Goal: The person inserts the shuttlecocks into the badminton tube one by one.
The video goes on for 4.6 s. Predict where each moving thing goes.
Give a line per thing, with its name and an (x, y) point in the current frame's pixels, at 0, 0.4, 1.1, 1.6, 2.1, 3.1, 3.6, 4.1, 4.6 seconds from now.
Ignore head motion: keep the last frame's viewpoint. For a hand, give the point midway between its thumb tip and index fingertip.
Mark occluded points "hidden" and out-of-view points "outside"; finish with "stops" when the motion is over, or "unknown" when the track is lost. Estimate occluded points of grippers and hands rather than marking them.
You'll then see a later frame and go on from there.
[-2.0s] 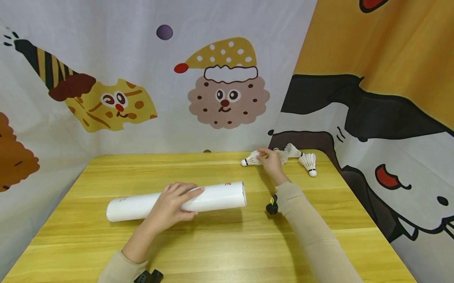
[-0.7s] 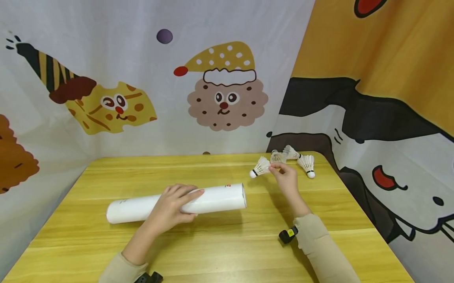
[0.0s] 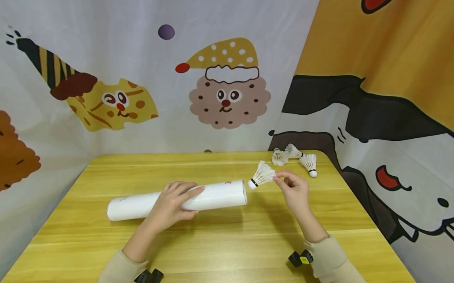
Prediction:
white feather shuttlecock: (262, 175) (255, 183) (248, 189) (246, 191) (248, 194) hidden hidden hidden hidden
right hand: (276, 178) (269, 185) (255, 197) (248, 199) (245, 199) (248, 199) (242, 196) (241, 192) (262, 172)

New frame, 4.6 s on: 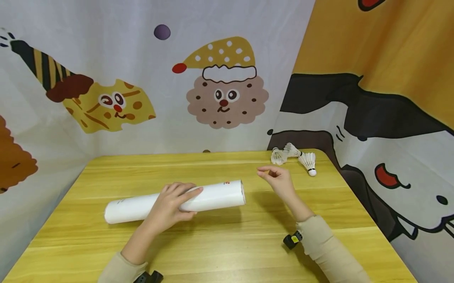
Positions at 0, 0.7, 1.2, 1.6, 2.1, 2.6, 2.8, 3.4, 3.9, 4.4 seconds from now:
white feather shuttlecock: (279, 156) (279, 156) (279, 157) (277, 156) (279, 159) (277, 161) (273, 163) (269, 176) (262, 189) (254, 194)
right hand: (260, 171) (282, 154) (286, 153) (285, 153) (288, 154) (288, 155) (286, 157) (283, 168) (274, 179) (262, 184)

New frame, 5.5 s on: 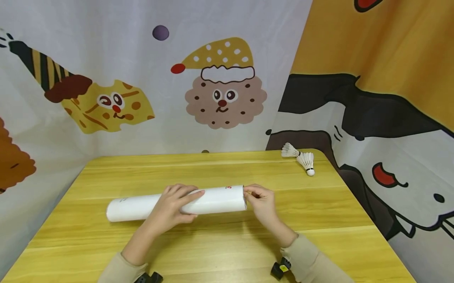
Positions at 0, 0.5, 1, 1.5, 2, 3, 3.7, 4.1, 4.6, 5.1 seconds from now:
white feather shuttlecock: (306, 162) (306, 162) (306, 162) (306, 162) (306, 162) (305, 162) (304, 164) (303, 168) (299, 173) (294, 170)
right hand: (244, 192) (241, 191) (253, 183) (279, 168) (298, 159) (311, 153) (309, 155) (308, 159) (308, 166) (305, 170)

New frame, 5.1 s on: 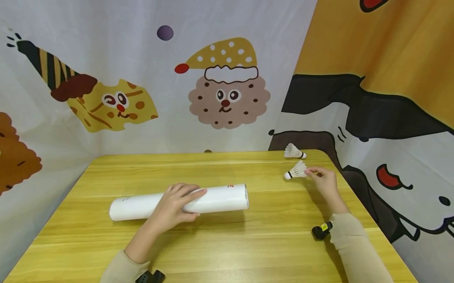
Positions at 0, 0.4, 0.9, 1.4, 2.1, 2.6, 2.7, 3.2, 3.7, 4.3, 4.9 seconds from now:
white feather shuttlecock: (297, 171) (292, 170) (281, 172) (264, 184) (251, 189) (249, 192) (248, 192) hidden hidden hidden hidden
right hand: (308, 170) (304, 170) (295, 175) (279, 189) (261, 199) (253, 205) (252, 205) (247, 203) (245, 202) (267, 181) (288, 160)

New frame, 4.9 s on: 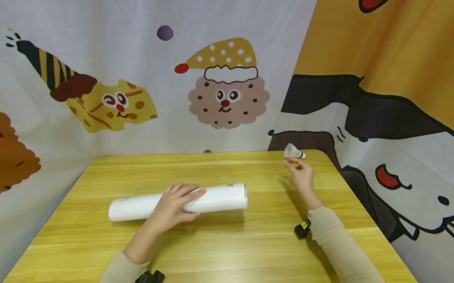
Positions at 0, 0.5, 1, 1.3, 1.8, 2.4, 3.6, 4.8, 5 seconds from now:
white feather shuttlecock: (294, 152) (294, 152) (293, 151) (292, 151) (291, 150) (290, 152) (290, 160) (287, 166) (284, 168)
right hand: (288, 160) (294, 154) (297, 149) (297, 148) (293, 148) (293, 150) (298, 154) (297, 158) (294, 161)

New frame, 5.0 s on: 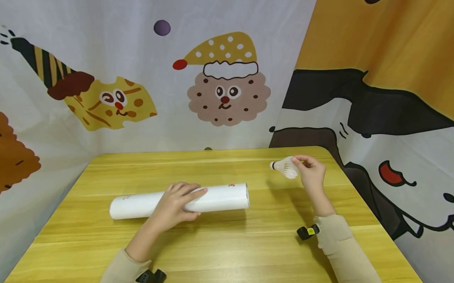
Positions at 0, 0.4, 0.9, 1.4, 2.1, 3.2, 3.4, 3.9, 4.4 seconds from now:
white feather shuttlecock: (285, 167) (277, 179) (264, 193) (256, 198) (255, 200) hidden hidden hidden hidden
right hand: (296, 158) (285, 169) (270, 181) (261, 187) (258, 190) (246, 193) (244, 193) (246, 189) (247, 185)

